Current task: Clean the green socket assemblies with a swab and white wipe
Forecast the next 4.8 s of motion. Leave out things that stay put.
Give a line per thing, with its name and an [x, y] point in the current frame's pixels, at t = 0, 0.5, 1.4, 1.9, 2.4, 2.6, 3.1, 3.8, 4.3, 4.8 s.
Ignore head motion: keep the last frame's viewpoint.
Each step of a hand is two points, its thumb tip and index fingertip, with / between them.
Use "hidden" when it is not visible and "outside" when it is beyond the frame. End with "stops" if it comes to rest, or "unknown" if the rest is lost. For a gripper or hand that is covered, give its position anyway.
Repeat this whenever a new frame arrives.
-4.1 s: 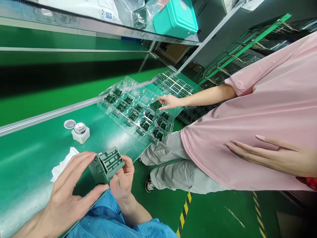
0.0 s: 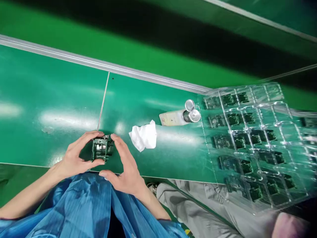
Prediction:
green socket assembly: [102, 148] [124, 161] [125, 158] [131, 146] [132, 147] [129, 145] [124, 147] [130, 157] [136, 163] [149, 175]
white wipe: [144, 136] [144, 136] [145, 135] [107, 158] [135, 163] [180, 160] [129, 154] [162, 141] [163, 144] [163, 144]
left hand: [102, 157]/[101, 134] [111, 168]/[110, 142] [112, 163]/[111, 141] [108, 150]/[110, 139] [118, 145]/[125, 131] [115, 144]/[123, 129] [108, 147]/[115, 133] [111, 161]/[116, 141] [119, 167]/[121, 144] [119, 176]/[128, 149]
right hand: [98, 171]/[117, 138] [110, 175]/[125, 152] [133, 147]/[137, 136] [115, 168]/[108, 162] [147, 164]/[143, 162] [175, 165]/[174, 162] [137, 166]/[130, 167] [159, 154]/[162, 148] [131, 176]/[141, 144] [125, 179]/[138, 156]

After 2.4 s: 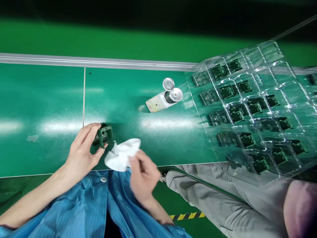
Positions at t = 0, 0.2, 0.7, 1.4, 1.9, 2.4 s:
green socket assembly: [104, 136] [100, 135] [94, 137] [98, 146] [109, 152] [119, 160]
white wipe: [122, 154] [165, 141] [113, 146] [147, 127] [150, 129] [150, 129]
left hand: [102, 139]/[104, 124] [98, 138]/[102, 121] [91, 143]/[94, 127] [96, 156]/[94, 134] [105, 161]/[104, 137] [104, 169]/[110, 140]
right hand: [133, 152]/[128, 151] [159, 148]/[156, 144] [122, 156]/[116, 159] [146, 140]/[147, 133] [113, 167]/[123, 133] [110, 171]/[118, 145]

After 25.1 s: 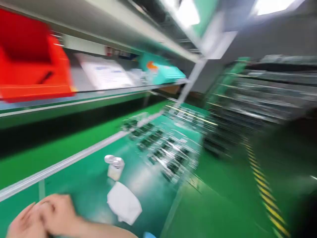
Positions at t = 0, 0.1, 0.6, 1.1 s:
left hand: [67, 184]/[66, 182] [49, 184]/[49, 184] [35, 189]/[39, 184] [38, 193]/[38, 184]
right hand: [51, 195]/[55, 189] [42, 196]/[38, 203] [34, 193]/[41, 188] [34, 192]/[41, 187]

